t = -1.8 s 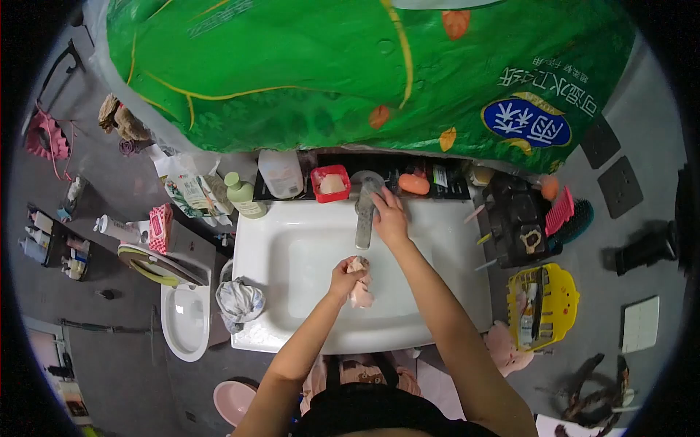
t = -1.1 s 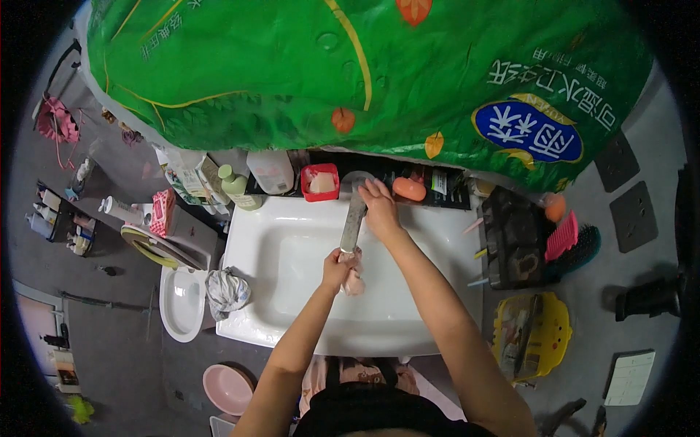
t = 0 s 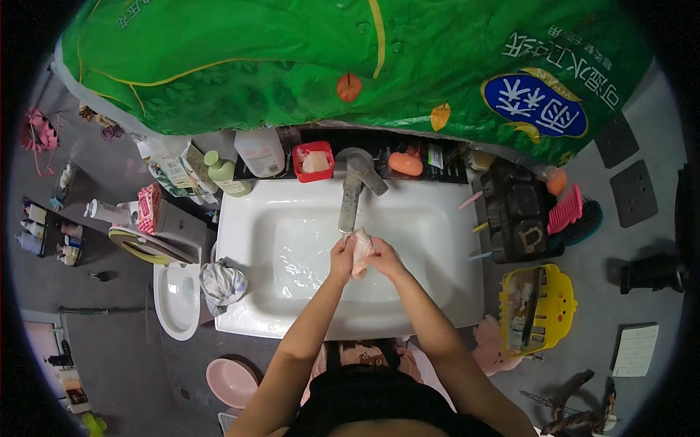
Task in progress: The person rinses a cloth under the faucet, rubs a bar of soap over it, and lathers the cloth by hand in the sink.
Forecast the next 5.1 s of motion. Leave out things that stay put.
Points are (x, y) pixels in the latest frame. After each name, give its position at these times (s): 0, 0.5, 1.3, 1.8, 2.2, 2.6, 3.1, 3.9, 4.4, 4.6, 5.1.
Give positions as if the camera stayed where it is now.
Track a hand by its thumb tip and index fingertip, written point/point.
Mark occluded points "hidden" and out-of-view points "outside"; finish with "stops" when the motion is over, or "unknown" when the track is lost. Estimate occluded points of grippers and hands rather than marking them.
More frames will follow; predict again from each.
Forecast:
pale pink cloth: (360, 253) (347, 255) (348, 245) (355, 250) (334, 252) (348, 254) (370, 259) (395, 261) (398, 262) (395, 264) (385, 265)
orange soap bar: (406, 164) (406, 164) (406, 164) (406, 164) (406, 164) (406, 164) (406, 164) (412, 169) (412, 167) (407, 163) (388, 197)
left hand: (351, 236)/(357, 236) (334, 247)/(336, 245) (318, 229)/(322, 236) (338, 247)/(340, 226) (312, 244)/(305, 232) (328, 278)/(328, 271) (330, 243)/(340, 241) (406, 178)/(409, 158) (404, 183)/(401, 174) (400, 172)/(399, 166) (402, 164)/(406, 156)
right hand: (367, 250)/(376, 235) (373, 225)/(369, 226) (370, 232)/(371, 230) (374, 245)/(369, 231) (359, 248)/(359, 237) (360, 228)/(340, 227) (398, 233)/(377, 237) (413, 234)/(380, 246) (418, 230)/(386, 234) (417, 235)/(384, 241) (405, 237)/(376, 244)

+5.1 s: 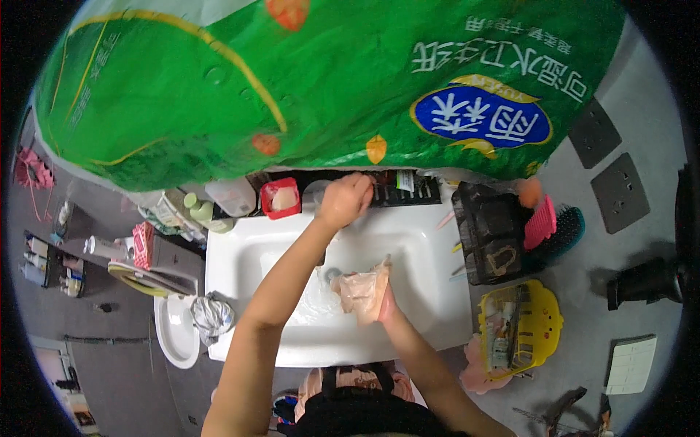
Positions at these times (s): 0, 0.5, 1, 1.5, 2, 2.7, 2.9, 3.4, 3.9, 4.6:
pale pink cloth: (363, 292) (316, 280) (322, 290) (340, 273) (327, 279) (324, 281) (323, 281) (319, 279) (321, 279) (324, 281)
orange soap bar: (360, 225) (343, 260) (327, 292) (330, 288) (334, 284) (322, 286) (321, 286) (318, 284) (322, 284) (324, 286)
small dark red item: hidden (380, 178) (380, 178) (380, 178) (380, 178) (380, 178) (380, 178) (379, 180) (382, 180) (404, 180)
left hand: (367, 192)/(370, 184) (286, 295)/(289, 295) (299, 283)/(294, 274) (332, 276)/(343, 278) (317, 267)/(333, 260) (309, 266)/(327, 260) (306, 266)/(325, 260) (302, 265)/(322, 258) (305, 265)/(327, 260) (307, 267)/(325, 260)
right hand: (382, 263)/(352, 272) (340, 247)/(311, 258) (328, 273)/(318, 274) (342, 259)/(334, 258) (332, 273)/(336, 261) (370, 224)/(376, 207) (366, 211)/(375, 198) (393, 185)/(392, 180) (395, 176)/(390, 179) (400, 192)/(405, 181)

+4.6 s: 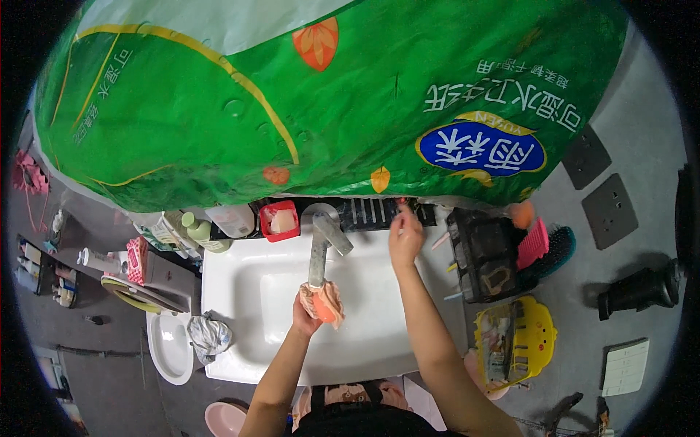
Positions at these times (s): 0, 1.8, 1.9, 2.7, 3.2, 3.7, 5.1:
orange soap bar: (323, 307) hidden hidden hidden (322, 303) (326, 315) (362, 313)
right hand: (398, 215)/(403, 204) (343, 239)/(334, 223) (341, 244)/(334, 228) (337, 283)/(330, 282) (344, 259)/(348, 238) (340, 300)/(333, 304) (360, 298)/(355, 298)

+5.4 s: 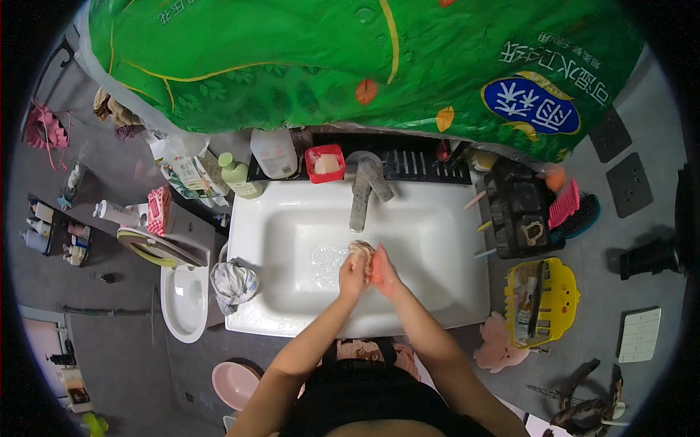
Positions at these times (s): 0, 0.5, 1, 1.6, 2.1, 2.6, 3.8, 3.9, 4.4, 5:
pale pink cloth: (361, 257) (359, 250) (357, 262) (357, 261) (362, 267) (356, 284) (359, 280) (354, 275) (360, 269) (364, 277)
orange soap bar: (376, 265) (383, 267) (389, 269) (384, 262) (390, 257) hidden hidden (353, 264) (363, 269) (376, 276)
left hand: (359, 255)/(365, 258) (359, 255)/(362, 250) (338, 256)/(341, 250) (339, 257)/(349, 256) (357, 264)/(363, 264) (350, 249)/(354, 258) (346, 250)/(351, 253) (340, 248)/(351, 252) (362, 250)/(360, 241) (360, 247)/(369, 250)
right hand: (381, 243)/(363, 247) (372, 251)/(359, 255) (398, 247)/(384, 251) (392, 241)/(368, 244) (399, 237)/(380, 242) (365, 254)/(347, 263) (358, 261)/(355, 254) (357, 264)/(355, 257) (371, 247)/(359, 246) (377, 250)/(369, 250)

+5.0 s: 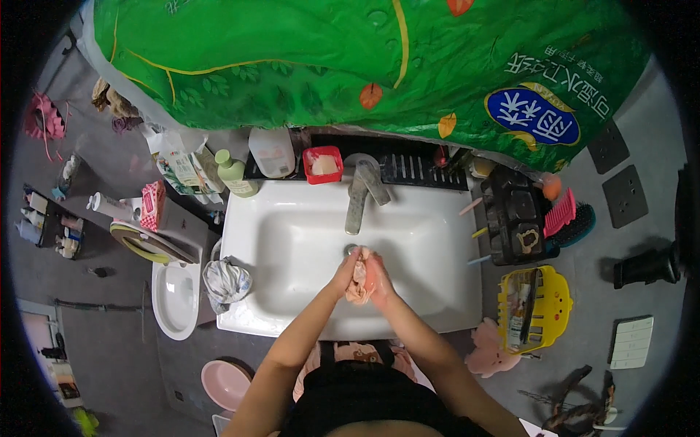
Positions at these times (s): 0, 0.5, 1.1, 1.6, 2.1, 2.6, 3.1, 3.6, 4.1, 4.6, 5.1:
pale pink cloth: (358, 280) (360, 260) (382, 258) (350, 271) (358, 266) (362, 257) (362, 264) (373, 251) (362, 273) (384, 274) (380, 266)
orange soap bar: (370, 279) hidden hidden (357, 283) (386, 266) hidden hidden hidden (378, 276) hidden hidden
left hand: (354, 250)/(363, 252) (370, 269)/(366, 257) (389, 275)/(376, 252) (336, 247)/(345, 245) (332, 246)/(345, 252) (367, 259)/(366, 248) (367, 260)/(369, 245) (380, 268)/(380, 253) (351, 264)/(364, 271) (379, 265)/(380, 274) (395, 258)/(391, 263)
right hand: (372, 253)/(363, 252) (377, 249)/(361, 245) (378, 246)/(366, 241) (359, 257)/(353, 255) (387, 246)/(378, 244) (377, 252)/(357, 252) (377, 255)/(356, 252) (390, 245)/(373, 243) (375, 252)/(368, 251) (381, 256)/(368, 263) (388, 250)/(377, 257)

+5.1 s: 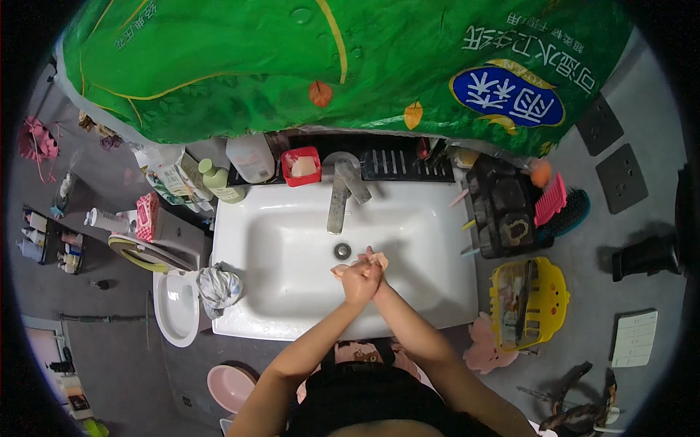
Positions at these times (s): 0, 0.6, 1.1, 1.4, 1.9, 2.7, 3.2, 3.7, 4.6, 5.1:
pale pink cloth: (366, 264) (318, 269) (322, 273) (323, 270) (320, 284) (298, 268) (333, 268) (324, 265) (324, 271) (317, 261)
orange soap bar: hidden (388, 218) (378, 167) stops
left hand: (379, 256)/(376, 261) (303, 251)/(316, 250) (303, 253)/(318, 253) (304, 252)/(319, 250) (302, 263)/(318, 263) (277, 252)/(295, 248) (309, 265)/(301, 258) (313, 250)/(316, 249) (311, 256)/(306, 261) (304, 242)/(310, 249)
right hand: (374, 248)/(364, 255) (390, 198)/(379, 199) (376, 158)/(384, 165) (395, 178)/(397, 176) (326, 250)/(327, 248) (332, 260)/(328, 267) (335, 252)/(329, 252) (336, 264)/(335, 264) (333, 259)/(332, 258) (321, 263)/(320, 262)

